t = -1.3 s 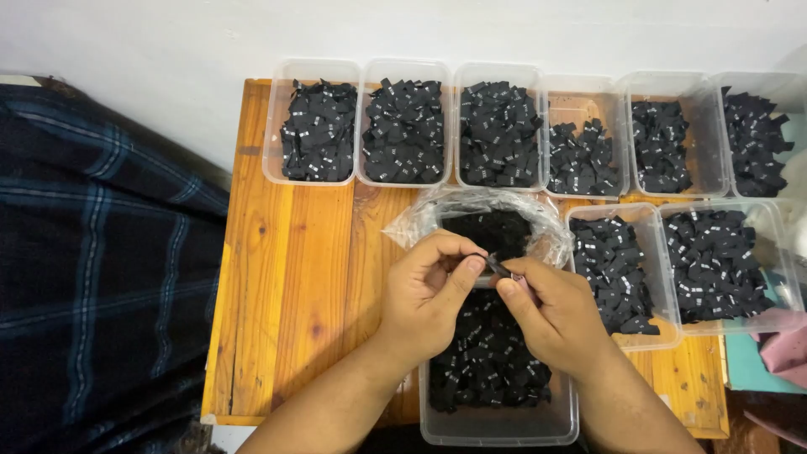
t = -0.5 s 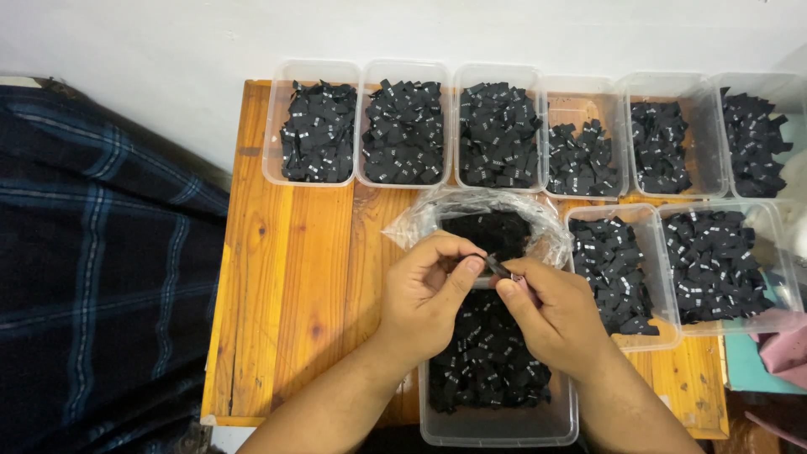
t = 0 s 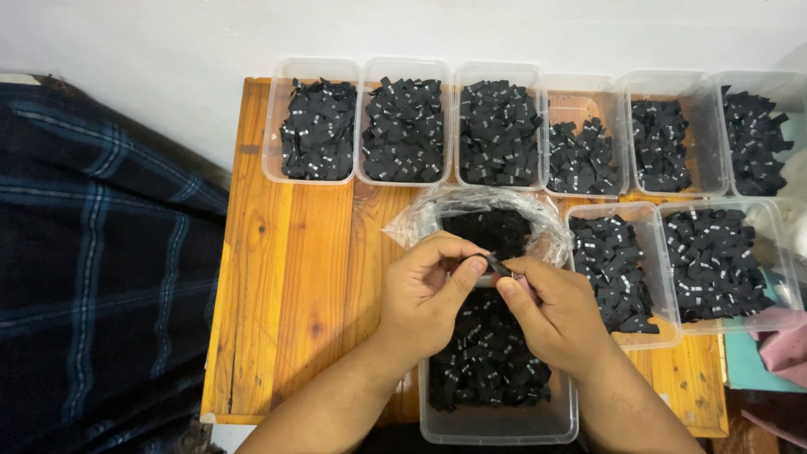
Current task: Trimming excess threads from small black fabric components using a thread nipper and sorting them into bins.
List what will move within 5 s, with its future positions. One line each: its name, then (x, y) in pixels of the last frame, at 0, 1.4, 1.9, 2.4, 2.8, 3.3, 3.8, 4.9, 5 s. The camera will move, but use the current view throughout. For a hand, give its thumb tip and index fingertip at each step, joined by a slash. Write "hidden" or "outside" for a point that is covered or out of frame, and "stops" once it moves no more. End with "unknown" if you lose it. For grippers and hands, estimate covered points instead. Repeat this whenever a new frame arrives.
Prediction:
pink thread nipper: (516, 277) (517, 277) (519, 276) (518, 277) (518, 277) (518, 278) (518, 278) (533, 279) (535, 279)
small black fabric label: (483, 257) (486, 259) (485, 258) (488, 262) (489, 263) (489, 262) (489, 263) (496, 266) (497, 267)
right hand: (507, 275)/(492, 281) (506, 275)/(493, 280) (509, 277)/(496, 278) (507, 284)/(496, 277) (508, 283)/(498, 283) (506, 282)/(499, 284) (507, 283)/(500, 288) (508, 282)/(509, 264) (509, 280)/(511, 263)

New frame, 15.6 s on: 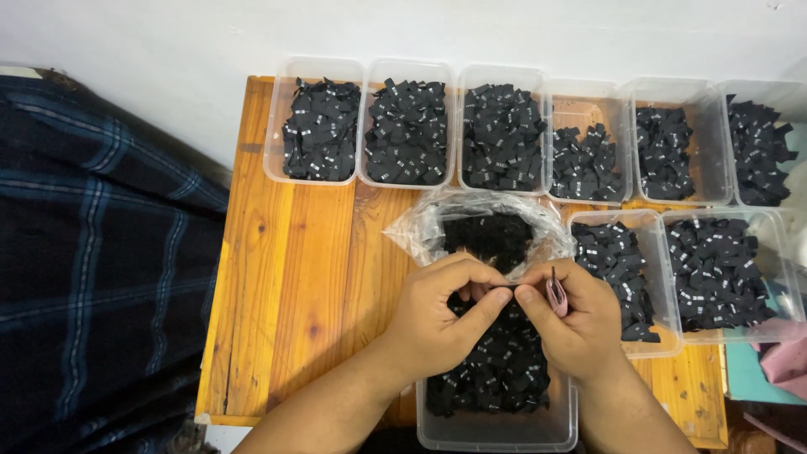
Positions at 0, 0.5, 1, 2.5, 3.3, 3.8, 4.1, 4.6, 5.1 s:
pink thread nipper: (556, 291) (555, 294) (555, 293) (551, 296) (557, 298) (560, 299) (570, 298) (585, 296) (571, 300)
right hand: (525, 287)/(524, 286) (524, 288)/(523, 288) (524, 288)/(525, 290) (522, 293)/(523, 290) (521, 293)/(521, 284) (521, 293)/(521, 286) (534, 286)/(533, 286) (551, 284)/(550, 286) (538, 288)/(536, 292)

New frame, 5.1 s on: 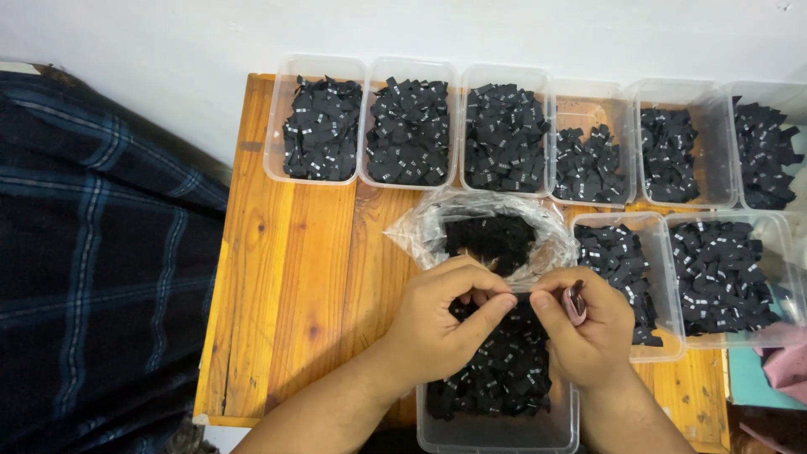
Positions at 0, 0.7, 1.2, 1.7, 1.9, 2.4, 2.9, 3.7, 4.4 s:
pink thread nipper: (574, 303) (575, 302) (571, 300) (572, 299) (572, 299) (570, 300) (569, 301) (556, 301) (554, 301)
right hand: (541, 290)/(539, 295) (540, 290)/(540, 294) (538, 291)/(533, 290) (538, 290)/(535, 290) (538, 290)/(534, 290) (536, 290)/(532, 290) (535, 290)/(533, 293) (525, 298)/(522, 293) (523, 297)/(520, 290)

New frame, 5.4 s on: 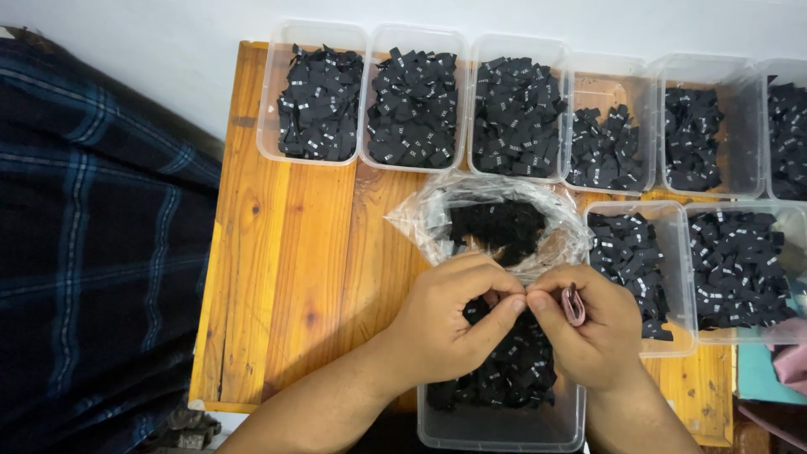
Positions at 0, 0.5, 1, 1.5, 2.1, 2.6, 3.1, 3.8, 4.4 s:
pink thread nipper: (574, 304) (579, 306) (589, 303) (590, 301) (601, 293) (591, 298) (571, 300) (577, 297) (529, 280)
small black fabric label: (526, 294) (527, 292) (529, 292) (533, 292) (531, 283) (534, 286) (526, 287) (527, 287) (502, 262)
left hand: (524, 300)/(527, 304) (522, 296)/(525, 301) (518, 293)/(522, 298) (522, 296)/(525, 298) (511, 282)/(514, 291) (516, 288)/(520, 291) (524, 294)/(528, 276) (519, 288)/(523, 289) (491, 263)/(497, 253)
right hand: (536, 294)/(537, 292) (538, 292)/(537, 287) (548, 287)/(548, 284) (548, 286)/(551, 287) (560, 280)/(552, 276) (552, 284)/(550, 286) (533, 290)/(533, 289) (537, 285)/(535, 283) (531, 293)/(508, 272)

